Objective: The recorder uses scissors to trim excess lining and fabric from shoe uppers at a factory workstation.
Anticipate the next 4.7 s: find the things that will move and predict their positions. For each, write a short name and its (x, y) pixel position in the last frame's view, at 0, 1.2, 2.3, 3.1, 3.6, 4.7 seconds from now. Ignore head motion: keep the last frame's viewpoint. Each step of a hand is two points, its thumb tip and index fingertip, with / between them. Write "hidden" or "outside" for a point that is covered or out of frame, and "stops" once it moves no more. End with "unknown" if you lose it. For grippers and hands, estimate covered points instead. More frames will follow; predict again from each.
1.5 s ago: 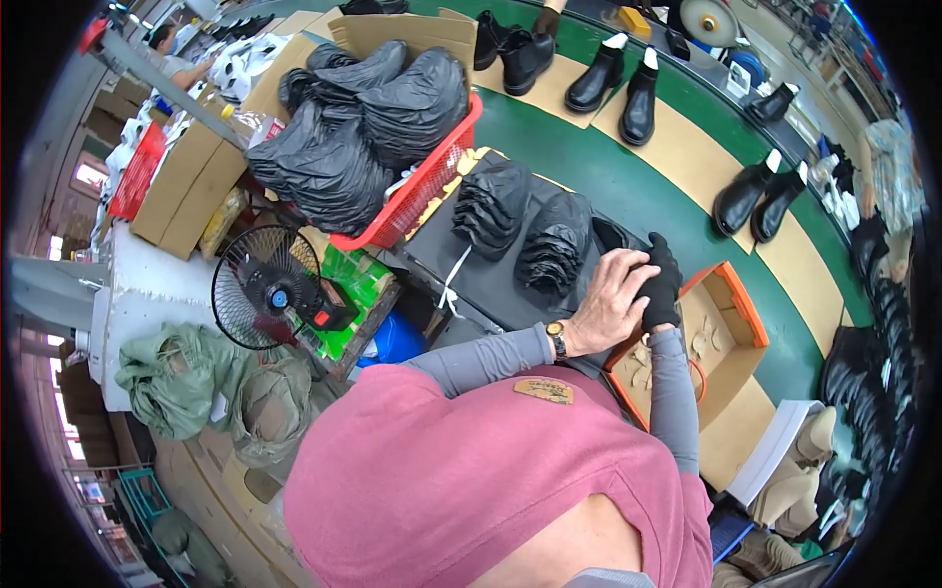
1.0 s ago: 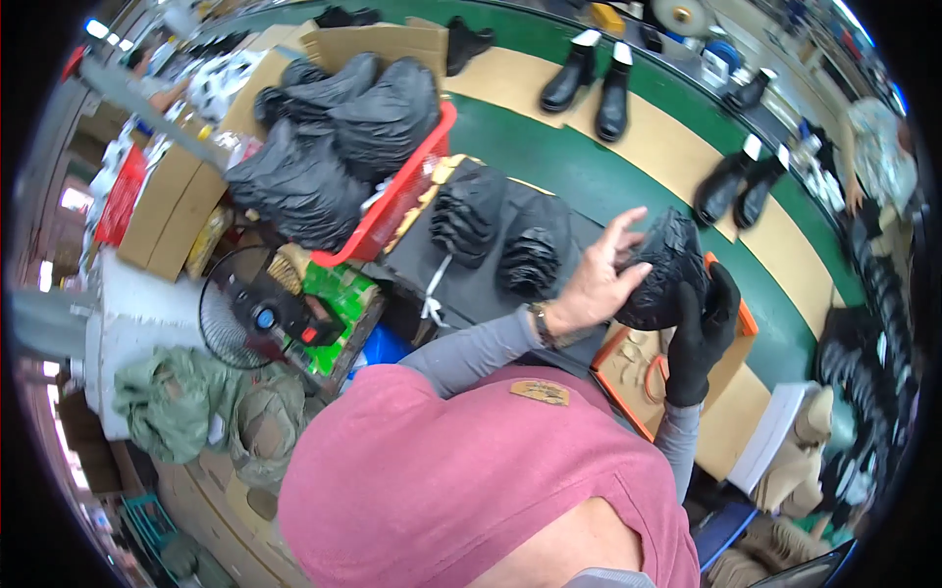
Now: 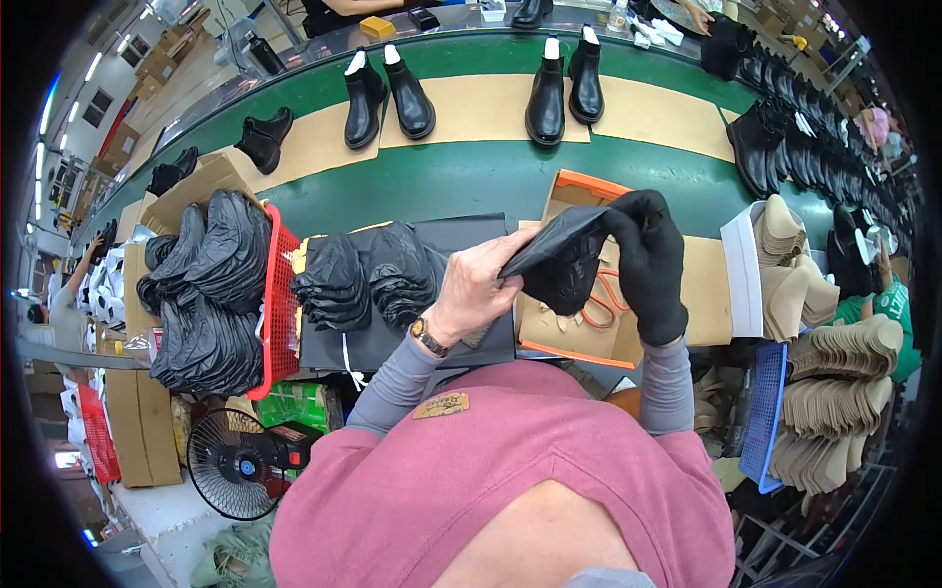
black shoe upper: (564, 259) (542, 281) (539, 294) (521, 243) (549, 279) (559, 290)
orange-handled scissors: (602, 298) (602, 298) (602, 298) (602, 298) (605, 281) (640, 321)
left hand: (511, 273)/(536, 226) (501, 268)/(508, 254) (499, 273)/(502, 244) (535, 270)/(522, 227) (516, 275)/(526, 224) (515, 278)/(544, 265)
right hand: (609, 219)/(614, 213) (610, 266)/(605, 255) (575, 287)/(575, 253) (523, 298)/(530, 247) (599, 302)/(608, 286) (628, 370)/(634, 326)

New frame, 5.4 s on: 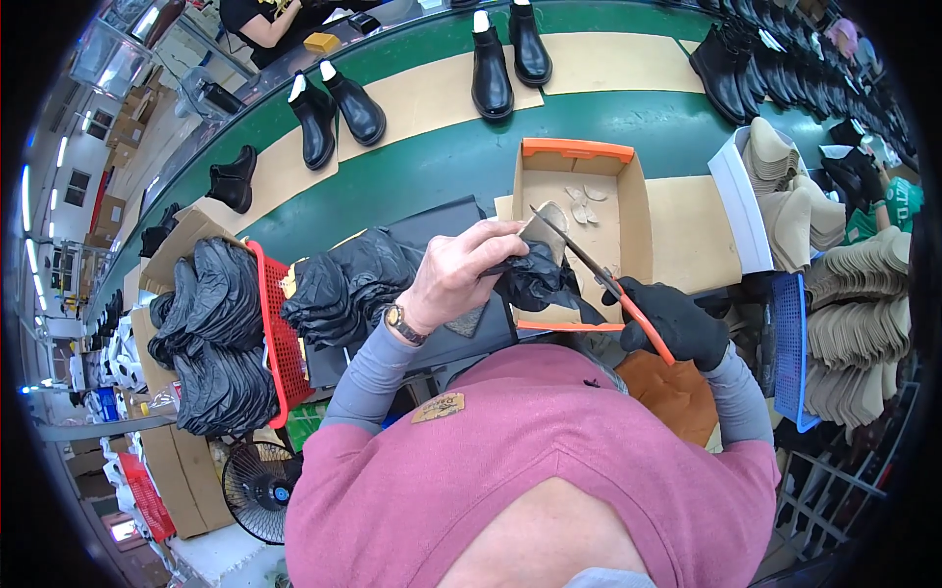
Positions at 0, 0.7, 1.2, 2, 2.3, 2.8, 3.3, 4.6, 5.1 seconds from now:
black shoe upper: (534, 272) (520, 283) (515, 287) (516, 294) (516, 295) (515, 298) (518, 302) (535, 290) (535, 287)
orange-handled scissors: (615, 291) (607, 296) (604, 301) (597, 297) (599, 300) (593, 305) (593, 300) (595, 290) (597, 283)
left hand: (499, 265)/(520, 248) (490, 273)/(507, 252) (484, 277)/(507, 256) (492, 279)/(514, 258) (493, 276)/(515, 254) (484, 276)/(509, 256) (490, 280)/(515, 258) (520, 270)/(542, 240) (514, 261)/(546, 214)
right hand: (619, 343)/(616, 300) (608, 334)/(613, 317) (606, 345)/(612, 330) (585, 355)/(597, 302) (599, 361)/(598, 327) (584, 351)/(605, 329) (590, 359)/(590, 316) (590, 345)/(584, 334) (591, 326)/(581, 311)

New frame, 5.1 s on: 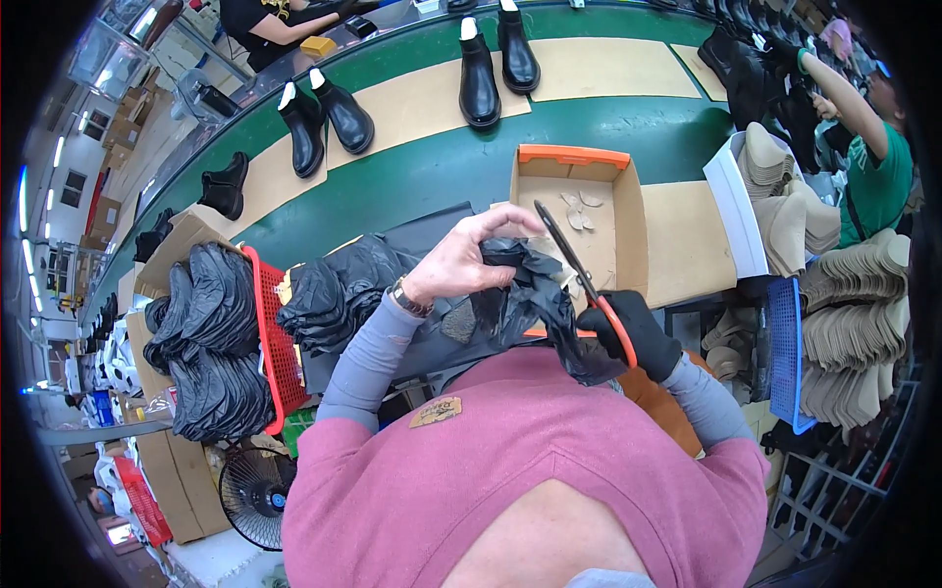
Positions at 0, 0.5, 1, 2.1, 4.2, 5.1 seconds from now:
black shoe upper: (530, 297) (551, 247) (561, 287) (504, 222) (295, 248) (303, 322)
orange-handled scissors: (592, 291) hidden hidden hidden (552, 277) (552, 277)
left hand: (510, 271)/(541, 224) (502, 252)/(450, 205) (518, 279)/(517, 209) (499, 248)/(477, 169) (265, 353)/(245, 351) (334, 318)/(279, 323)
right hand: (586, 334)/(576, 320) (570, 266)/(568, 245) (562, 254)/(561, 250) (527, 245)/(514, 214) (293, 199)/(291, 211) (313, 302)/(291, 308)

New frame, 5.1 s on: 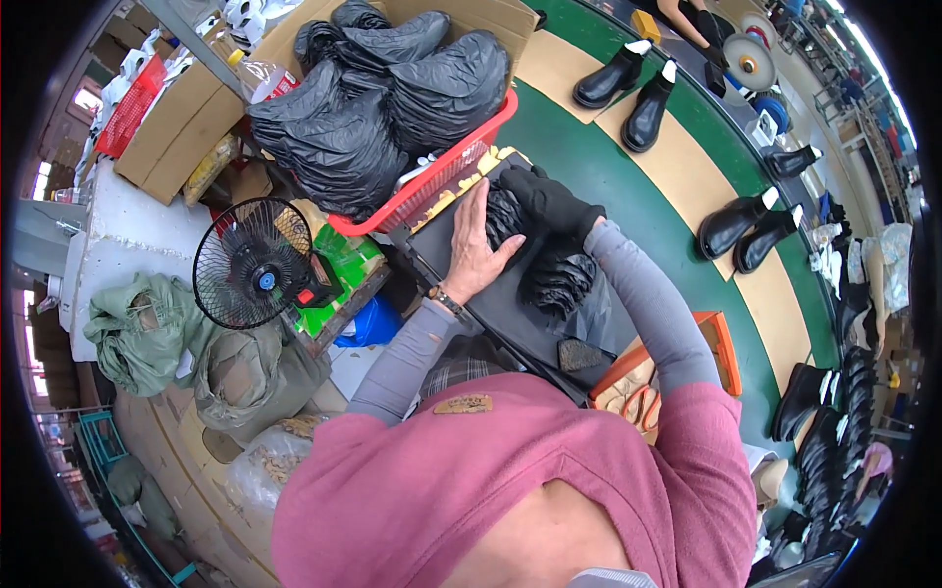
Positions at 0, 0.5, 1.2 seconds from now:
black shoe upper: hidden (302, 108) (331, 77)
left hand: (521, 239)/(484, 182) (377, 121)/(343, 107) (282, 78)/(271, 55)
right hand: (517, 203)/(495, 180) (590, 166)/(563, 149) (612, 257)/(620, 192)

